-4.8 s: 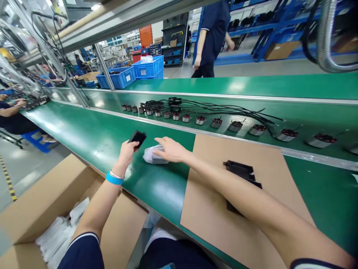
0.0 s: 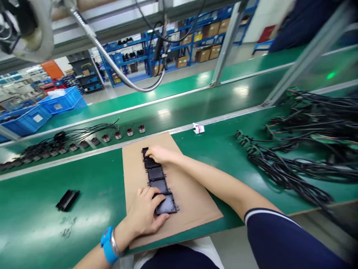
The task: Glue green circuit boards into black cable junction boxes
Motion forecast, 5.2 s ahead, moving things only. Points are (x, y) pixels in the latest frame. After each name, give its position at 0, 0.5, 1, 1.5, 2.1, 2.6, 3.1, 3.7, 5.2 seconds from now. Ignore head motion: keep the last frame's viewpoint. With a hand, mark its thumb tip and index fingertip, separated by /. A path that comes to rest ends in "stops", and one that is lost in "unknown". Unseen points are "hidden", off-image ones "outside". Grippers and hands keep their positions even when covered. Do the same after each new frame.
black plastic box cover: (166, 204) (164, 194) (166, 196) (170, 199) hidden hidden hidden (162, 189) (162, 189)
black plastic box cover: (159, 187) (159, 178) (157, 180) stops
long pink and blue glue carton: hidden outside outside outside outside hidden (310, 32) (225, 150) hidden
left hand: (167, 215)/(167, 198) (161, 197)/(164, 187) unknown
right hand: (147, 159)/(146, 156) (163, 148)/(158, 145) (201, 127)/(206, 122) (192, 128)/(197, 128) outside outside (306, 65)/(281, 71) (247, 154)/(233, 156) (230, 148)/(233, 151)

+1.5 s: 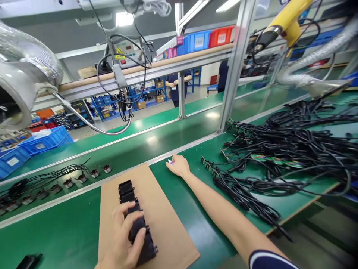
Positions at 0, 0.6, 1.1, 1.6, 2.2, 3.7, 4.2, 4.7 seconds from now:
long pink and blue glue carton: (168, 45) (164, 34) outside (187, 120) (179, 187) hidden hidden (197, 168)
full white glue tube: hidden hidden hidden hidden hidden (196, 178) (196, 175) (214, 177)
small white tube cap: hidden hidden hidden hidden hidden (185, 171) (189, 168) (204, 168)
left hand: (138, 226)/(141, 215) (141, 179)/(142, 176) (146, 149)/(147, 155) (196, 150)/(186, 149) (185, 206)/(182, 194) unknown
right hand: (168, 160)/(173, 160) (174, 45)/(177, 41) (193, 43)/(195, 36) (199, 129)/(192, 129) (201, 186)/(194, 189) (200, 178)/(203, 181) (201, 183)/(203, 181) (221, 181)/(218, 184)

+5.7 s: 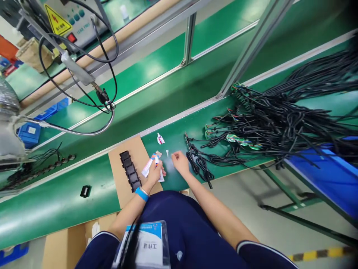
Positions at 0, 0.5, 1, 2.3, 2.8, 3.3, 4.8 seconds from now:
full white glue tube: (158, 167) (156, 170) (150, 169) (149, 171) (143, 178) (138, 182) (140, 178)
small white tube cap: (157, 158) (156, 164) hidden hidden (153, 168) (136, 180) (141, 170)
left hand: (166, 163)/(165, 163) (163, 169)/(160, 170) (155, 169)/(152, 167) (157, 176)/(155, 170) (149, 180)/(146, 178) (144, 183)/(143, 181) unknown
right hand: (170, 156)/(172, 154) (167, 156)/(169, 154) (158, 160)/(159, 156) unknown

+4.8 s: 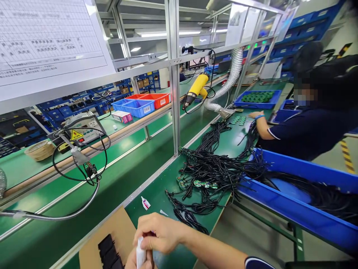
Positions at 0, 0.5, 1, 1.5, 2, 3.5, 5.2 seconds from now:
full white glue tube: (140, 254) (138, 250) (143, 253) outside outside (156, 258) hidden
small white tube cap: (140, 240) (138, 235) (139, 231) (143, 231) (148, 246) (162, 251) hidden
right hand: (141, 247)/(136, 249) (135, 247)/(136, 235) (137, 246)/(135, 233) (144, 233)/(136, 233) (151, 249)/(147, 251) (159, 259)/(167, 257) unknown

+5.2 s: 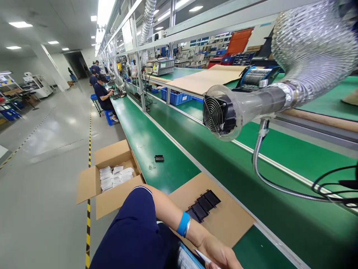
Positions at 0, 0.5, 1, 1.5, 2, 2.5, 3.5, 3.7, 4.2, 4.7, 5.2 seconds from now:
full white glue tube: hidden hidden outside (261, 254) (273, 263) (273, 267) (268, 265) (269, 266) (269, 262) (260, 261) (249, 255)
small white tube cap: hidden hidden hidden (277, 263) outside outside outside outside outside outside outside

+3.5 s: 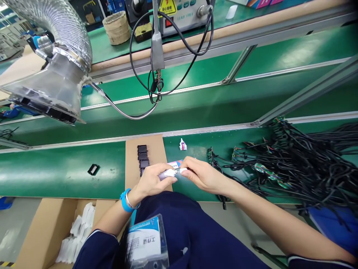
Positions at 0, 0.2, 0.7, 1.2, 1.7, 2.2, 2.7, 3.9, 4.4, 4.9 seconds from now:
full white glue tube: (168, 173) (168, 173) (166, 174) (164, 179) (161, 181) (135, 197) (134, 212) (135, 208) (133, 211) (132, 211)
small white tube cap: (183, 170) (182, 170) (185, 172) (178, 179) (176, 175) (160, 191) (137, 206) (135, 205) hidden hidden
left hand: (176, 178)/(174, 172) (177, 179)/(175, 172) (176, 179)/(172, 172) (172, 186)/(169, 176) (169, 189)/(165, 176) (134, 198)/(139, 193) (133, 211)/(137, 213) (134, 209)/(136, 208) stops
right hand: (182, 170)/(184, 174) (184, 171)/(181, 172) (188, 172)/(180, 172) (178, 184)/(176, 177) (174, 180)/(174, 174) (159, 195)/(159, 190) (137, 208)/(137, 207) (133, 205)/(134, 205) unknown

